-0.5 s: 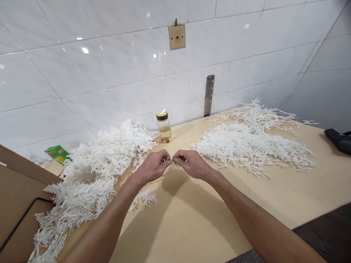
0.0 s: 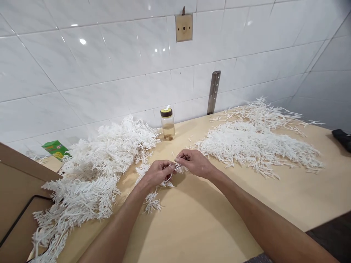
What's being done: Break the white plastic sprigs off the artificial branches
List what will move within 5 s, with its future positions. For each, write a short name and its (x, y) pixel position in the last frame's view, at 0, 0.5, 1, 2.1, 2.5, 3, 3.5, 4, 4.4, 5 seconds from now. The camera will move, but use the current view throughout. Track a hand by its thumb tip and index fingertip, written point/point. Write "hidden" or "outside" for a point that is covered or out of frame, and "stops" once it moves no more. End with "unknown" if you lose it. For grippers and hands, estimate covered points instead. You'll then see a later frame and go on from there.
left hand: (179, 166)/(175, 173) (172, 160)/(169, 170) (172, 160)/(169, 167) (172, 164)/(170, 172) (173, 165)/(170, 173) (173, 167)/(171, 173) (175, 162)/(172, 169) (175, 162)/(172, 169) (175, 164)/(171, 171) (172, 161)/(170, 169)
right hand: (178, 160)/(179, 164) (177, 157)/(179, 165) (175, 161)/(177, 165) (178, 160)/(176, 162) (179, 160)/(177, 162) (182, 159)/(182, 162) (182, 158)/(180, 161) (179, 160)/(178, 165) (184, 157)/(183, 161) (175, 161)/(175, 166)

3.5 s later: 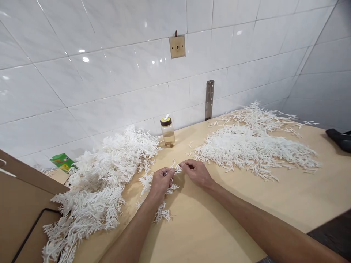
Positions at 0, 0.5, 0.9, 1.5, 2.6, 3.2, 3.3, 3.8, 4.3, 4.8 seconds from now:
white plastic branch with sprigs: (162, 190) (163, 192) (164, 191) (161, 193) (161, 194) (160, 195) (161, 195) (162, 196) (162, 194) (159, 197)
left hand: (176, 169)/(174, 176) (177, 169)/(174, 177) (177, 171)/(174, 178) (173, 168)/(172, 176) (175, 170)/(174, 177) (175, 173)/(175, 178) (175, 174)/(176, 179) (174, 170)/(174, 176) (175, 168)/(173, 176) (170, 165)/(167, 175)
right hand: (183, 164)/(182, 168) (180, 167)/(179, 171) (185, 164)/(184, 167) (176, 168)/(177, 173) (178, 170)/(176, 174) (180, 174)/(180, 178) (180, 175)/(179, 178) (188, 162)/(188, 163) (177, 171)/(177, 174) (173, 181)/(173, 186)

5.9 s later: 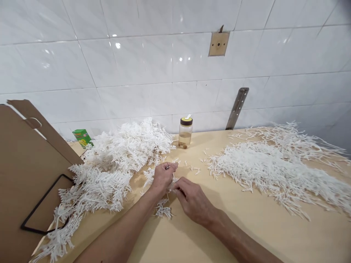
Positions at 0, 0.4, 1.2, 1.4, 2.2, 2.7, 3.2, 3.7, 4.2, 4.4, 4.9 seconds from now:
white plastic branch with sprigs: (163, 190) (170, 192) (180, 191) (181, 193) (179, 195) (186, 198) (188, 194) (186, 189) (188, 191) (190, 191) (184, 187)
left hand: (180, 163)/(175, 171) (188, 172)/(189, 171) (186, 166)/(185, 172) (193, 176)/(194, 180) (186, 165)/(180, 173) (190, 174)/(186, 175) (188, 175)/(185, 173) (184, 169)/(183, 168) (193, 171)/(193, 174) (190, 170)/(190, 172) (186, 173)/(186, 172)
right hand: (180, 185)/(177, 190) (221, 160)/(222, 156) (201, 162)/(200, 165) (200, 162)/(200, 166) (195, 166)/(195, 163) (188, 173)/(185, 171) (194, 169)/(197, 176) (193, 169)/(195, 173) (189, 171)/(190, 169) (195, 168)/(193, 169) (191, 167)/(191, 168)

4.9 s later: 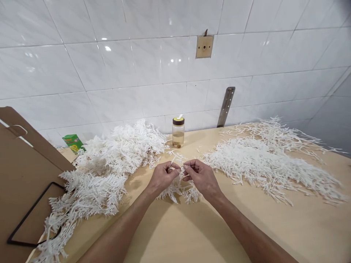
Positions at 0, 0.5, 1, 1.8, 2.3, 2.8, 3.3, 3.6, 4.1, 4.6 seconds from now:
white plastic branch with sprigs: (179, 186) (178, 191) (180, 193) (180, 192) (181, 191) (183, 194) (185, 191) (184, 188) (180, 188) (181, 179)
left hand: (180, 171)/(180, 170) (180, 172)/(178, 176) (181, 174)/(180, 179) (181, 173)/(178, 177) (182, 173)/(180, 177) (183, 174)/(181, 178) (185, 174)/(182, 178) (183, 169)/(183, 173) (180, 167)/(180, 169) (177, 161)/(176, 169)
right hand: (184, 165)/(184, 167) (183, 170)/(183, 169) (187, 170)/(186, 173) (219, 156)/(219, 153) (184, 170)/(185, 174) (186, 171)/(186, 176) (215, 159)/(215, 160) (223, 158)/(224, 156) (186, 173)/(184, 174) (187, 166)/(187, 169)

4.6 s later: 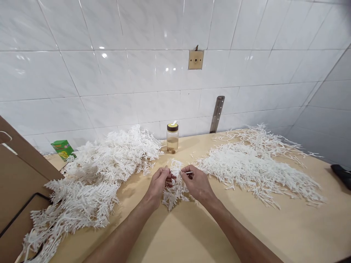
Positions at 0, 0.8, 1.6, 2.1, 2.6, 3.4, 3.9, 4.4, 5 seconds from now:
white plastic branch with sprigs: (175, 186) (178, 182) (174, 189) (178, 201) (176, 192) (173, 201) (173, 204) stops
left hand: (172, 167)/(171, 176) (166, 176)/(166, 178) (167, 172)/(165, 170) (172, 175)/(171, 168) (176, 170)/(171, 171) (174, 172)/(166, 180) (175, 173)/(169, 183) (176, 172)/(169, 184) (179, 177)/(172, 182)
right hand: (182, 173)/(181, 175) (189, 168)/(190, 171) (185, 171)/(183, 173) (176, 180)/(178, 181) (177, 173)/(179, 180) (180, 173)/(180, 176) (178, 178)/(176, 179) (176, 180)/(176, 183) (178, 179)/(178, 184)

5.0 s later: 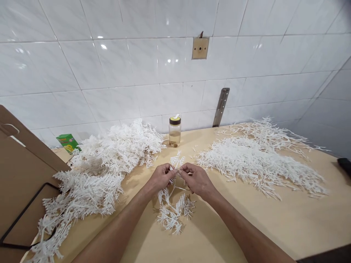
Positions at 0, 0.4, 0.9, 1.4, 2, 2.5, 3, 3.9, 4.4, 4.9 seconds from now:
white plastic branch with sprigs: (175, 196) (175, 196) (174, 200) (176, 196) (176, 196) (175, 198) (174, 193) (175, 197) (169, 183) (172, 192)
left hand: (181, 169)/(175, 174) (180, 172)/(173, 179) (179, 172)/(172, 179) (178, 169)/(173, 176) (178, 171)/(173, 178) (176, 172)/(171, 177) (175, 166)/(171, 174) (175, 168)/(169, 176) (170, 162)/(165, 170) (175, 170)/(168, 175)
right hand: (180, 171)/(180, 176) (182, 173)/(180, 177) (193, 166)/(192, 169) (180, 170)/(178, 171) (179, 171)/(178, 175) (185, 169)/(185, 174) (180, 169)/(178, 169) (177, 174)/(177, 180) (195, 162)/(195, 165) (196, 156)/(192, 160)

